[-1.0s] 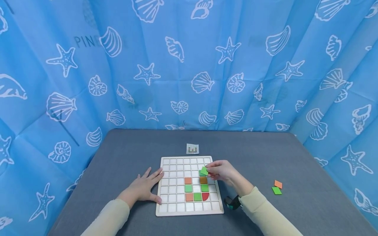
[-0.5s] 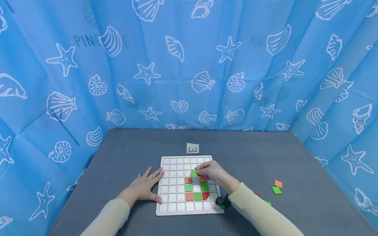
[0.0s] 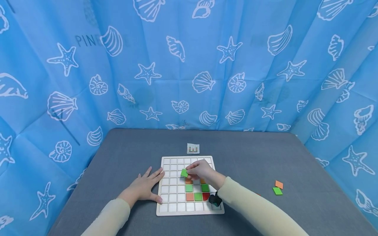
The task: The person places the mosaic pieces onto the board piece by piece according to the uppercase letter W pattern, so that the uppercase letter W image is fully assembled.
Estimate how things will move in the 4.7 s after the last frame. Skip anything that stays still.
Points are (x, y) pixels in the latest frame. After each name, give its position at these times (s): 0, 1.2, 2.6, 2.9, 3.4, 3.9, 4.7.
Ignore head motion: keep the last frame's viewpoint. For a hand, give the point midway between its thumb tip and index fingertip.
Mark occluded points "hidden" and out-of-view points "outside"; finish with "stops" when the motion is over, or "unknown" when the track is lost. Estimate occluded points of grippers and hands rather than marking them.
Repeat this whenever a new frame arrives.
green square tile: (185, 174) (174, 173) stops
right hand: (189, 171) (179, 170) (220, 157) (239, 153) (271, 161) (283, 180) (284, 185)

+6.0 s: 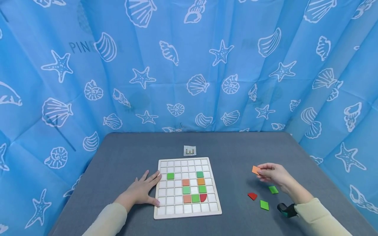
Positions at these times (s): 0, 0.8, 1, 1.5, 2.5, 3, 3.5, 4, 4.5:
orange square tile: (256, 170) (229, 175) (223, 175) (210, 177) (188, 181) (177, 181) (172, 182) stops
right hand: (260, 171) (233, 174) (227, 175) (214, 176) (192, 179) (181, 178) (176, 179) (175, 179) (180, 176)

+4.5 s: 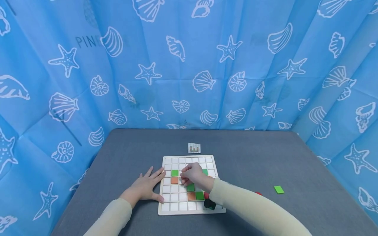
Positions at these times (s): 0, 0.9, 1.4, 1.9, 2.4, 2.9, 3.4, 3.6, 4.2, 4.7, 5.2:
green square tile: (279, 189) (279, 189) (279, 189) (279, 189) (279, 189) (278, 190) (280, 190) (282, 190) (269, 182) (248, 177) (233, 177)
right hand: (184, 174) (227, 162) (250, 169) (272, 178) (279, 184) (282, 188) (284, 192) (286, 192) (274, 181) (252, 177) (237, 176)

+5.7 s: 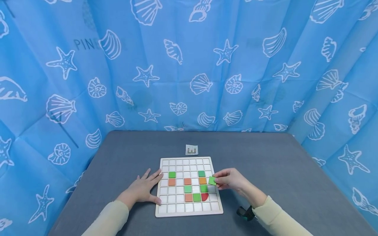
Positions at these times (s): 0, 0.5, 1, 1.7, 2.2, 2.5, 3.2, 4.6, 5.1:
green square tile: (213, 181) (200, 185) (186, 188) (174, 190) stops
right hand: (217, 179) (204, 183) (190, 185) (177, 186) (177, 186) (178, 185) (214, 174) (258, 198) (257, 197)

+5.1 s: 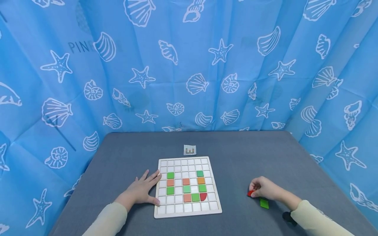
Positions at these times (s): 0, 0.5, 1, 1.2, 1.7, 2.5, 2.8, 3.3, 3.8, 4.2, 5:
red quarter-circle tile: (251, 193) (242, 187) (229, 182) (223, 184) (210, 185) (189, 191) (181, 194) (173, 197) (170, 198) stops
right hand: (255, 195) (243, 185) (230, 181) (224, 181) (212, 183) (192, 189) (184, 192) (177, 195) (174, 196) (174, 195) (203, 178)

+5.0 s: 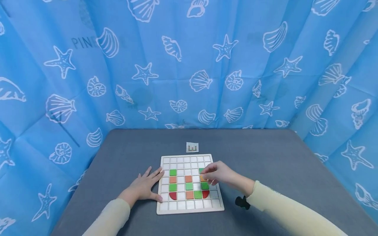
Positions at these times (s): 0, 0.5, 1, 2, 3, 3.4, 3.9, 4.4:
green square tile: (267, 200) (267, 200) (268, 203) (267, 199) (241, 188) (228, 184) (209, 186) (199, 187)
right hand: (205, 176) (248, 183) (268, 200) (271, 200) (243, 185) (231, 183) (214, 185) (204, 186)

